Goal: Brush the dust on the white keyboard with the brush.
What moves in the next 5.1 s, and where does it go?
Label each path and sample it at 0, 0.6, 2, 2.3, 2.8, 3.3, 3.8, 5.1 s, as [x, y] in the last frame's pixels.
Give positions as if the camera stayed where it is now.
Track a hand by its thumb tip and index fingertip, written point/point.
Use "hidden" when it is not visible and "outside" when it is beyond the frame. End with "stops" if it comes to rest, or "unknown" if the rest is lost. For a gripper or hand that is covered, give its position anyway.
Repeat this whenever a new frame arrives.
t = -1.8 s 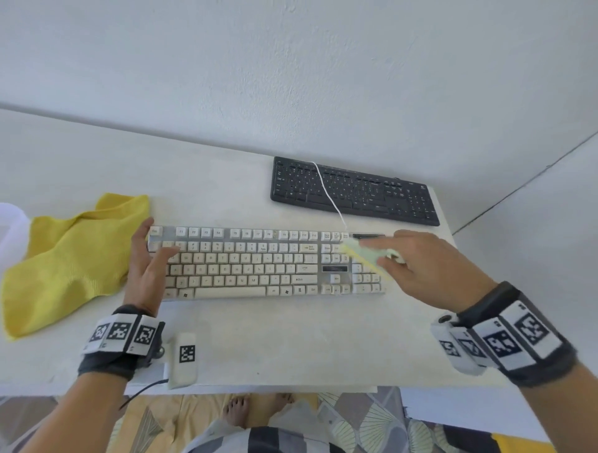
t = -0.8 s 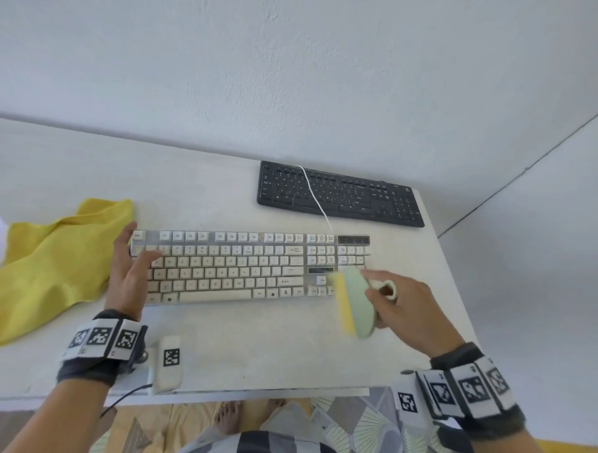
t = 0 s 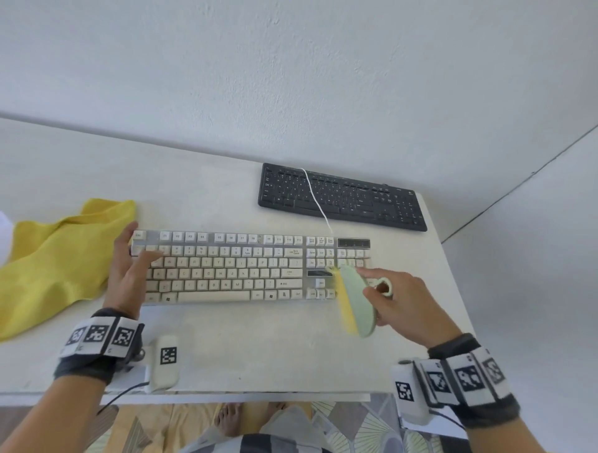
pale green brush with yellow bristles: [355, 300] [326, 271] [348, 257] [354, 268] [355, 258] [342, 263] [334, 290] [337, 293]
right hand: [365, 285]/[354, 264] [354, 295]/[319, 281] [361, 262]/[359, 235] [372, 262]/[364, 240] [370, 261]/[368, 234] [352, 282]/[354, 252] [346, 301]/[344, 272] [369, 317]/[341, 296]

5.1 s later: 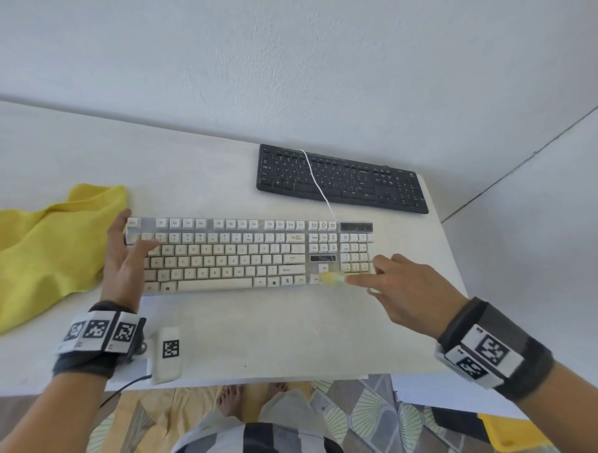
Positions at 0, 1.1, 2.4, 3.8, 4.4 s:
pale green brush with yellow bristles: [342, 278] [344, 274] [353, 242] [317, 269] [324, 254]
right hand: [374, 302]/[347, 281] [381, 302]/[352, 280] [365, 251]/[364, 224] [328, 277]/[323, 248] [337, 246]/[333, 219]

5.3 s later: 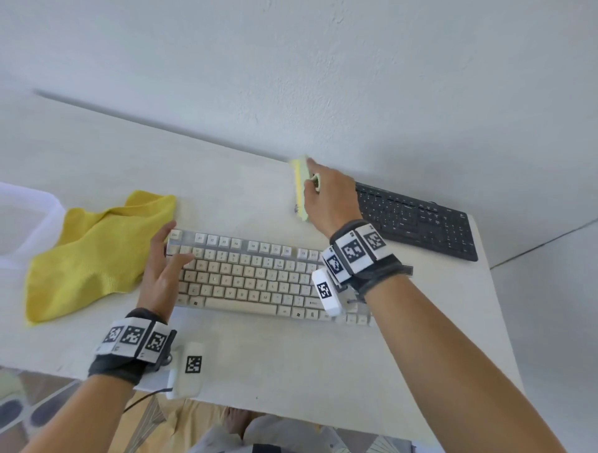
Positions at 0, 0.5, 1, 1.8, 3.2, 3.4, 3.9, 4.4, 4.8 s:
pale green brush with yellow bristles: [302, 188] [301, 225] [301, 227] [312, 198] [208, 239] [255, 247] [293, 256] [349, 267] [364, 263]
left hand: [189, 255]/[177, 220] [190, 252]/[179, 219] [188, 251]/[177, 220] [184, 252]/[177, 218] [138, 231]/[178, 222] [154, 232]/[188, 222] [174, 238]/[190, 224] stops
right hand: [311, 182]/[302, 182] [309, 192]/[307, 192] [309, 198]/[304, 194] [328, 184]/[328, 169] [239, 241]/[213, 229] [268, 241]/[243, 235] [319, 256]/[294, 251] [371, 263]/[345, 258] [391, 261]/[365, 255]

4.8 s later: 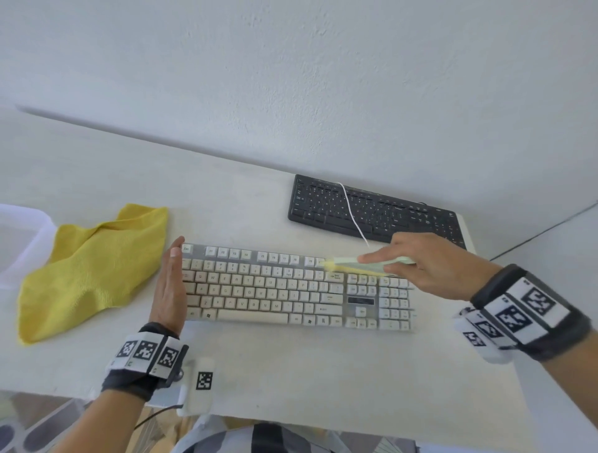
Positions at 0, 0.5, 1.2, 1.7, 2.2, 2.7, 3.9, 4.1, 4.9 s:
pale green brush with yellow bristles: [358, 265] [399, 243] [398, 325] [418, 342] [429, 334] [449, 311] [437, 323] [452, 287] [433, 320]
left hand: [172, 250]/[182, 233] [173, 252]/[185, 235] [176, 249]/[185, 235] [195, 255]/[184, 235] [202, 258]/[186, 233] [196, 256]/[184, 234] [192, 255]/[181, 236] stops
right hand: [384, 262]/[358, 258] [417, 253]/[418, 225] [413, 316]/[400, 291] [433, 332]/[418, 306] [447, 323]/[433, 297] [471, 307]/[461, 280] [452, 316]/[440, 292] [475, 294]/[469, 265] [446, 306]/[433, 280]

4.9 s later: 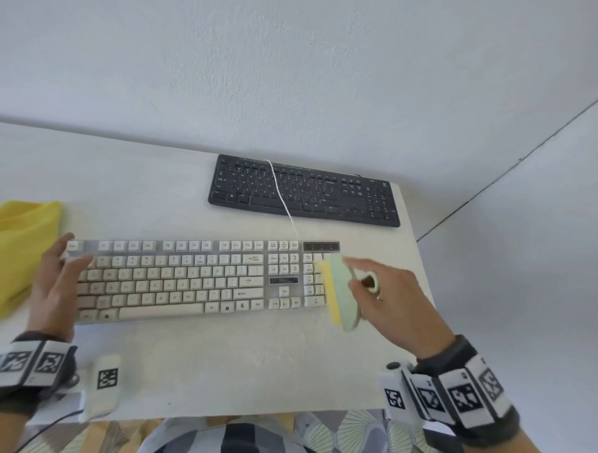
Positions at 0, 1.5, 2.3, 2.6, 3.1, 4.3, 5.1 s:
pale green brush with yellow bristles: [340, 291] [359, 281] [285, 330] [307, 316] [353, 310] [356, 291] [86, 247]
left hand: [84, 253]/[74, 231] [84, 252]/[74, 230] [82, 245]/[78, 228] [81, 249]/[78, 230] [81, 248]/[77, 228] [64, 246]/[72, 229] outside/[67, 227]
right hand: [352, 276]/[341, 250] [378, 282]/[368, 258] [332, 360]/[280, 349] [352, 350]/[306, 326] [396, 353]/[352, 322] [385, 308]/[363, 280] [115, 245]/[92, 242]

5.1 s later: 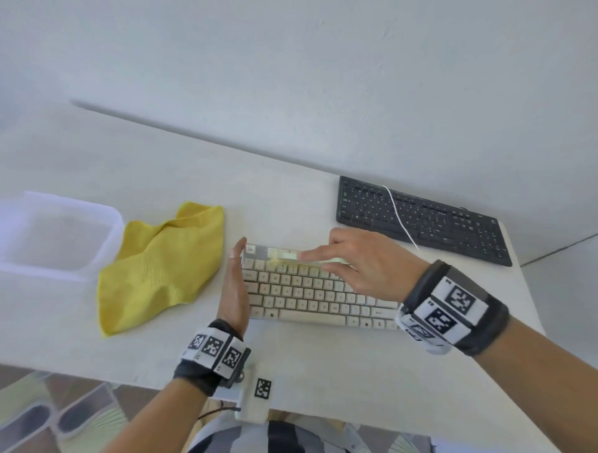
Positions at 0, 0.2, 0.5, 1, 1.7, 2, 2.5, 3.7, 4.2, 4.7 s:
pale green brush with yellow bristles: [293, 258] [355, 268] [268, 249] [286, 233] [265, 228] [270, 217] [269, 232] [322, 229] [323, 199] [368, 244]
right hand: [320, 260]/[296, 253] [375, 268]/[350, 261] [299, 252]/[274, 241] [299, 214]/[286, 195] [271, 192]/[272, 191] [282, 185]/[278, 185] [279, 194]/[274, 204] [332, 199]/[327, 187] [334, 196]/[331, 178] [384, 220]/[372, 212]

